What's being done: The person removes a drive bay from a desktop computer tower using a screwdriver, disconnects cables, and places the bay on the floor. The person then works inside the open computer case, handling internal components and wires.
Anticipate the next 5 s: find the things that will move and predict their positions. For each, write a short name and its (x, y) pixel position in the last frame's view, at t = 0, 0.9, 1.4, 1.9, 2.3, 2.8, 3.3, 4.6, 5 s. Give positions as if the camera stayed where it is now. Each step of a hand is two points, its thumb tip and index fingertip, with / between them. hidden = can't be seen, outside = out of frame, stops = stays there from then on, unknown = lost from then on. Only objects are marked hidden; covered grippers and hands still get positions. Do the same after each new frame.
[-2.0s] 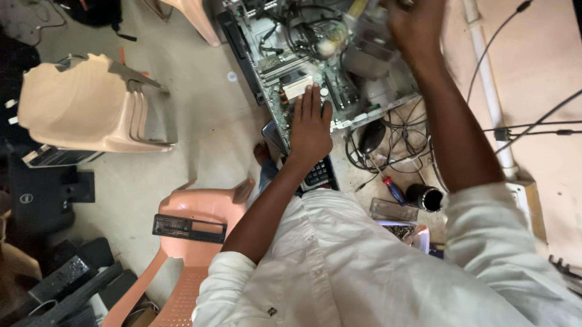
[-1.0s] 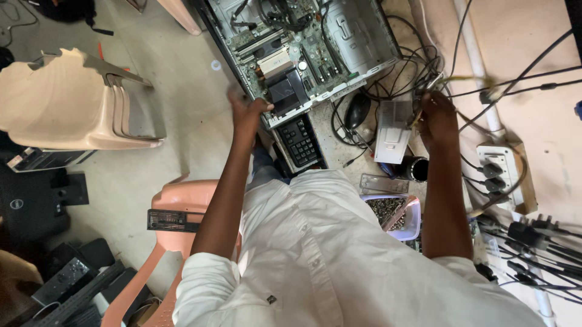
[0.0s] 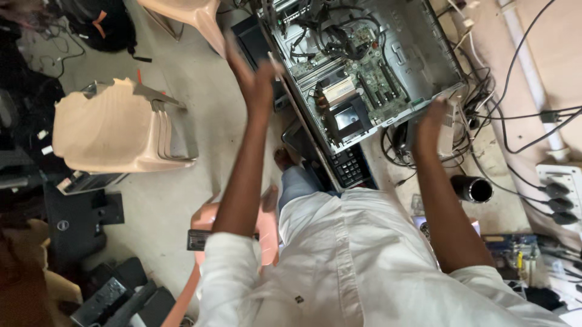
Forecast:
open computer case with cream optical drive: (359, 64) (371, 61) (361, 53) (334, 49) (214, 69) (229, 54) (235, 35) (195, 101) (190, 77)
left hand: (276, 67)/(236, 35) (285, 53)/(250, 16) (284, 56)/(261, 25) (233, 72)/(227, 58) (235, 101)/(228, 95) (263, 100)/(258, 100) (267, 101)/(263, 106) (220, 121)/(217, 135) (241, 80)/(234, 80)
right hand: (440, 100)/(449, 98) (430, 101)/(427, 98) (419, 86)/(425, 72) (396, 98)/(391, 98) (265, 94)/(274, 71) (226, 77)/(232, 62) (229, 56)/(238, 43) (411, 118)/(406, 110) (500, 59)/(525, 53)

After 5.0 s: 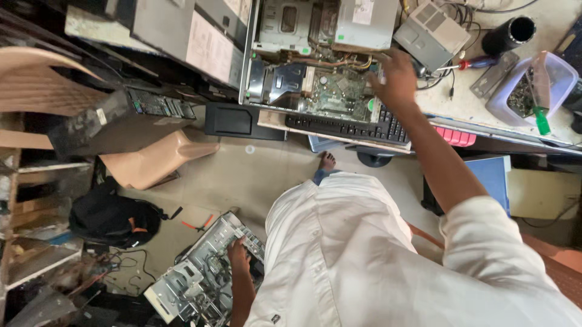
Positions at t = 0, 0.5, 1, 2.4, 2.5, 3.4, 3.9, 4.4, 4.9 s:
open computer case with cream optical drive: (207, 277) (212, 228) stops
left hand: (243, 231)/(241, 233) (225, 158)/(224, 150) (271, 97)/(259, 67) (267, 100)/(253, 69) (266, 99)/(252, 69) (336, 29)/(329, 30) (338, 28)/(329, 27) (329, 24)/(324, 21) (340, 25)/(332, 23)
right hand: (369, 77)/(378, 60) (330, 32)/(324, 1) (320, 52)/(324, 12) (316, 48)/(316, 12) (336, 37)/(341, 9) (344, 66)/(365, 58) (343, 69)/(375, 52) (344, 62)/(380, 48) (356, 73)/(368, 59)

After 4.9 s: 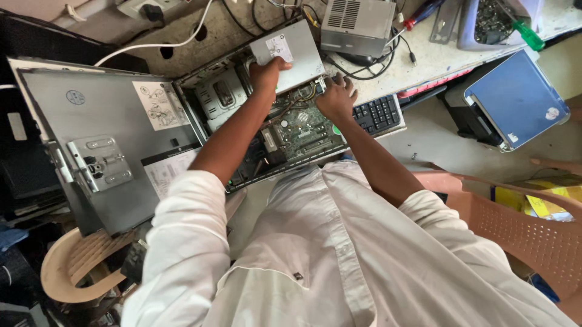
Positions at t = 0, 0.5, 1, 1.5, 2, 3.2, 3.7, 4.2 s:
hinged metal drive cage: (221, 98) (221, 98) (221, 98) (229, 128) (234, 124) (224, 117) (224, 126) (224, 126)
left hand: (286, 65)/(279, 63) (283, 78)/(265, 67) (238, 168)/(213, 155) (241, 169)/(201, 159) (241, 167)/(202, 157) (252, 166)/(212, 156) (250, 169)/(210, 160) (254, 171)/(217, 160)
right hand: (323, 99)/(328, 79) (316, 101)/(332, 81) (278, 145)/(269, 138) (251, 135)/(250, 129) (253, 134)/(258, 125) (225, 144)/(227, 137) (271, 148)/(263, 145) (268, 151)/(274, 149)

